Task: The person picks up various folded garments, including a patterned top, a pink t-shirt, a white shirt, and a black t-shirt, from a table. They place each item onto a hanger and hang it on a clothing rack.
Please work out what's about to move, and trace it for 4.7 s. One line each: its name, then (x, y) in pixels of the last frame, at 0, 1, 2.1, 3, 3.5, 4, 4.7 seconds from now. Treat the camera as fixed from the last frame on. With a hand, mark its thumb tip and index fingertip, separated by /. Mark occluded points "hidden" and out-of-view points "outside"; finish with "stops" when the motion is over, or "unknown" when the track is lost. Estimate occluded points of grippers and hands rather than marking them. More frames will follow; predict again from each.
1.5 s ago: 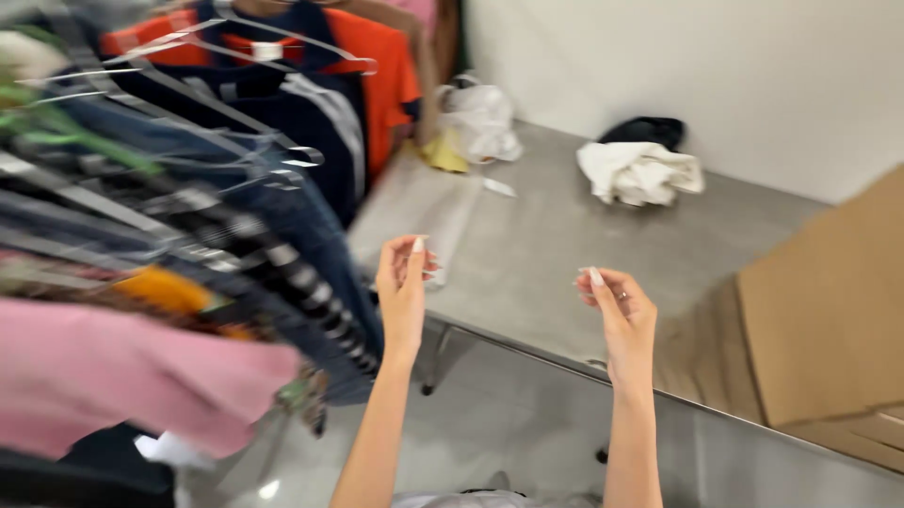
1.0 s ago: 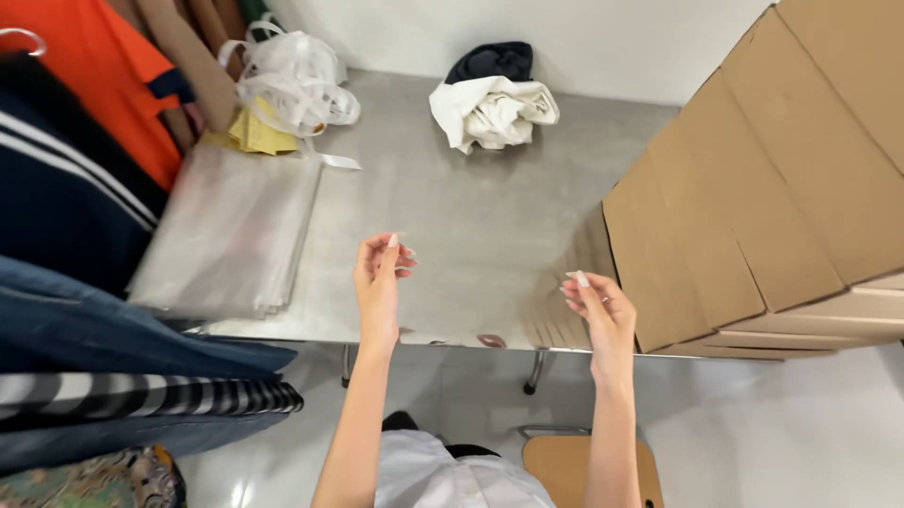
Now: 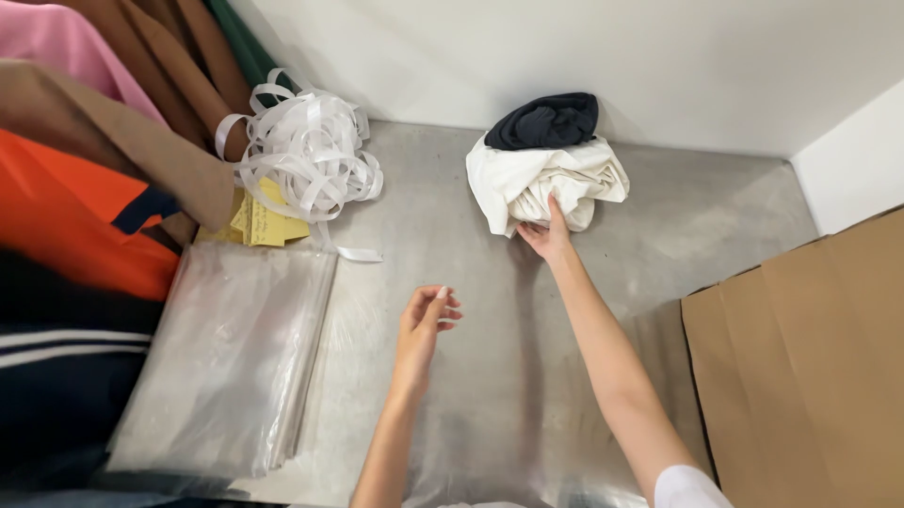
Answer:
white collared shirt: (545, 183) (564, 295) outside outside outside outside outside
left hand: (443, 292)/(451, 294) (465, 291)/(426, 274) outside/(405, 490) outside outside outside outside
right hand: (553, 188)/(542, 218) (595, 315)/(623, 282) outside/(517, 450) outside outside outside unknown

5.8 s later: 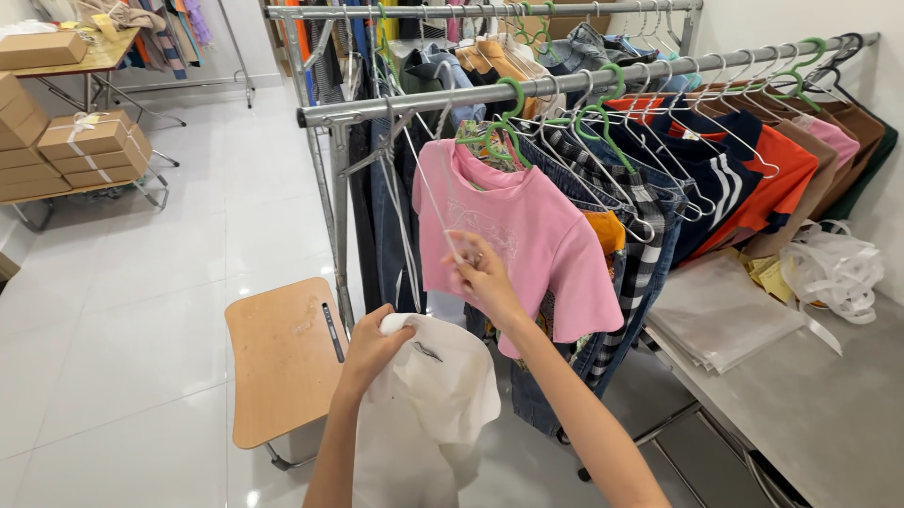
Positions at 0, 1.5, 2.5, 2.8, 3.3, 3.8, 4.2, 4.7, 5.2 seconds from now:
white collared shirt: (421, 402) (578, 488) (592, 461) (621, 469) (640, 498) (617, 500) outside outside outside
silver wire hanger: (441, 190) (839, 460) (712, 456) (697, 446) (766, 488) (681, 462) (722, 457) (781, 496) (711, 466)
left hand: (412, 334)/(398, 335) (609, 416)/(587, 409) (559, 403)/(559, 388) (547, 366)/(544, 347) (571, 374)/(567, 363) (588, 435)/(585, 419) (591, 409)/(588, 402) (570, 431)/(560, 402) (648, 487)/(644, 434)
right hand: (456, 259)/(449, 234) (836, 448)/(815, 496) (719, 424)/(701, 470) (713, 419)/(732, 481) (738, 469)/outside (649, 444)/(661, 468) (676, 438)/(701, 469) (737, 483)/outside (672, 459)/(684, 474)

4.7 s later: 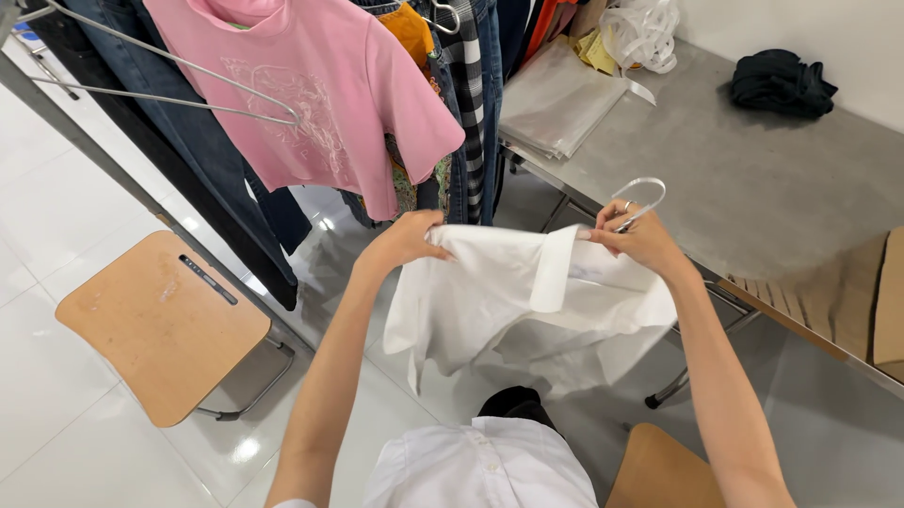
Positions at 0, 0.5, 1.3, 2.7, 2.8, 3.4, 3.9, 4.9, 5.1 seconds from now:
white collared shirt: (523, 296) (514, 297) (480, 277) (498, 274) (484, 269) (390, 227) (258, 97) (346, 98) (346, 98)
silver wire hanger: (607, 230) (558, 233) (518, 225) (513, 186) (497, 176) (362, 107) outside hidden hidden
left hand: (450, 261)/(435, 241) (521, 273)/(511, 235) (494, 244)/(468, 248) (367, 202)/(369, 200) (355, 198)/(352, 188) (325, 180)/(321, 167) (297, 104)/(307, 107) (528, 52)/(533, 55) (587, 45)/(588, 50)
right hand: (582, 238)/(612, 254) (535, 244)/(547, 251) (545, 246)/(556, 245) (595, 224)/(601, 233) (580, 215)/(585, 226) (445, 152)/(449, 159) (316, 26)/(322, 37) (705, 95)/(698, 96) (761, 110)/(752, 111)

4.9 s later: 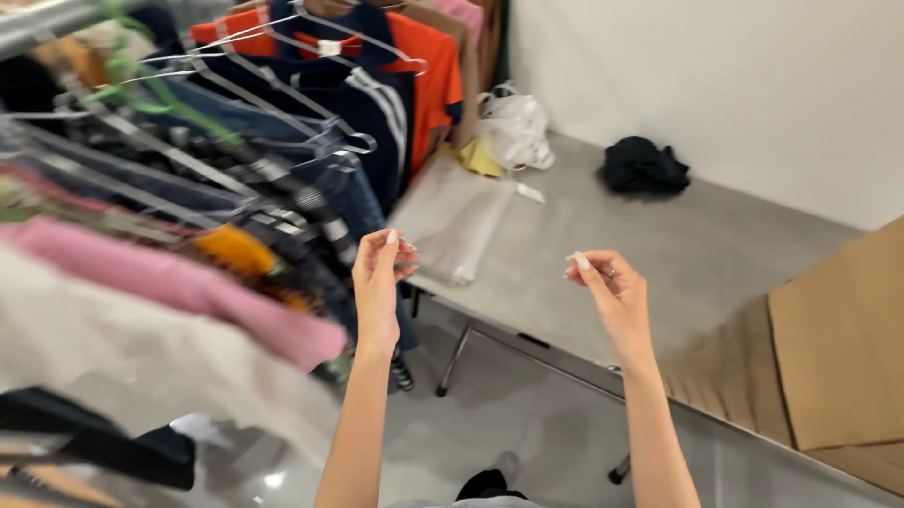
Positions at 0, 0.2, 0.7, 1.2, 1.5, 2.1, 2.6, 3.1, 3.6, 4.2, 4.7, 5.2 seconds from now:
black printed t-shirt: (644, 167) (644, 167) (644, 167) (644, 167) (644, 167) (638, 160) (624, 205) (626, 224) (587, 273) (577, 306) (581, 334) (538, 320)
left hand: (392, 237)/(399, 236) (457, 206)/(461, 207) (493, 183)/(495, 187) (527, 180)/(530, 185) (550, 181)/(553, 186) (546, 167)/(547, 170) (553, 179)/(541, 176) (608, 218)/(600, 221) (575, 239)/(579, 266) (561, 259)/(563, 284) (586, 347)/(588, 269) (541, 282)/(542, 270)
right hand: (581, 262)/(575, 259) (636, 248)/(628, 247) (611, 243)/(605, 246) (612, 236)/(611, 241) (610, 218)/(611, 222) (621, 197)/(630, 169) (642, 209)/(637, 203) (660, 235)/(664, 246) (639, 279)/(637, 270) (611, 302)/(637, 299) (625, 329)/(608, 330) (575, 329)/(600, 304)

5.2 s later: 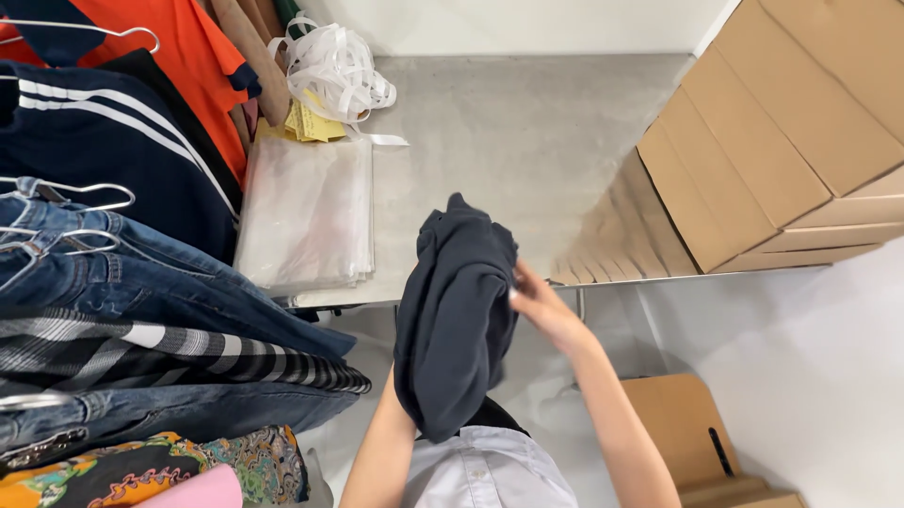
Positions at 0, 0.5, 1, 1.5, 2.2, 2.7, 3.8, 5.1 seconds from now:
black printed t-shirt: (455, 310) (443, 297) (476, 336) (467, 335) (562, 389) (585, 441) (476, 489) outside
left hand: (440, 263)/(435, 243) (380, 263)/(386, 232) (464, 272)/(449, 245) (473, 254)/(477, 248) (486, 301)/(521, 342) (572, 350)/(562, 343) (269, 502)/(271, 484) outside
right hand: (495, 299)/(508, 253) (498, 303)/(498, 279) (510, 271)/(513, 258) (478, 345)/(511, 262) (561, 353)/(549, 312) (622, 414)/(601, 334) (547, 311)/(534, 306) (341, 442)/(357, 459)

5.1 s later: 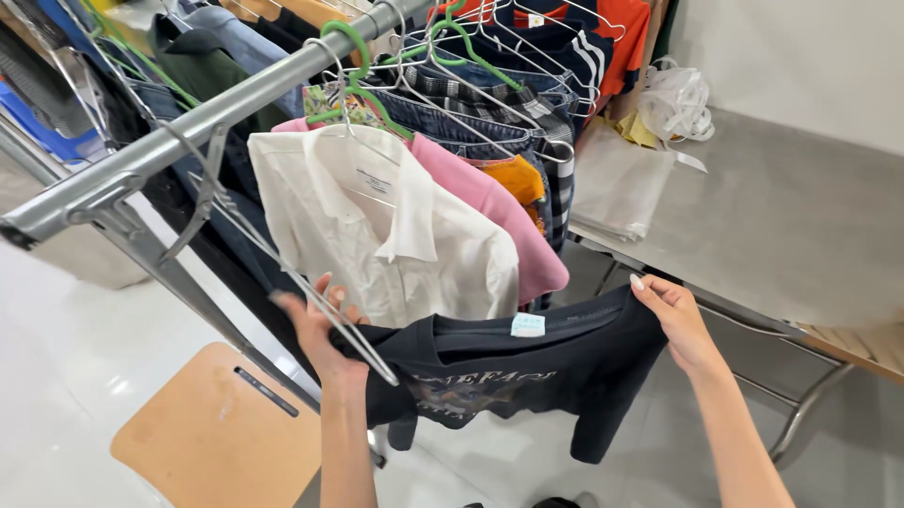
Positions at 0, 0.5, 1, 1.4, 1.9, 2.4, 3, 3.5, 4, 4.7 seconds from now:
black printed t-shirt: (501, 374) (491, 373) (556, 346) (658, 360) (725, 379) (682, 339) (677, 354) (681, 363) (696, 351) (681, 366)
silver wire hanger: (275, 268) (273, 248) (330, 260) (579, 329) (744, 279) (858, 231) (889, 219) (842, 246) (787, 280) (729, 326)
left hand: (278, 300)/(326, 279) (301, 265)/(318, 257) (376, 256)/(394, 249) (569, 268)/(568, 269) (674, 291)/(662, 293) (608, 302)/(602, 296) (594, 334)/(586, 337) (598, 286)/(598, 298) (588, 273)/(591, 290) (580, 277)/(583, 290)
right hand: (634, 281)/(633, 300) (624, 262)/(625, 282) (683, 237)/(684, 255) (689, 297)/(693, 305) (749, 260)/(723, 269) outside/(875, 241) outside/(883, 258) (880, 280)/(808, 303) (851, 277)/(771, 297) (771, 334)/(775, 355)

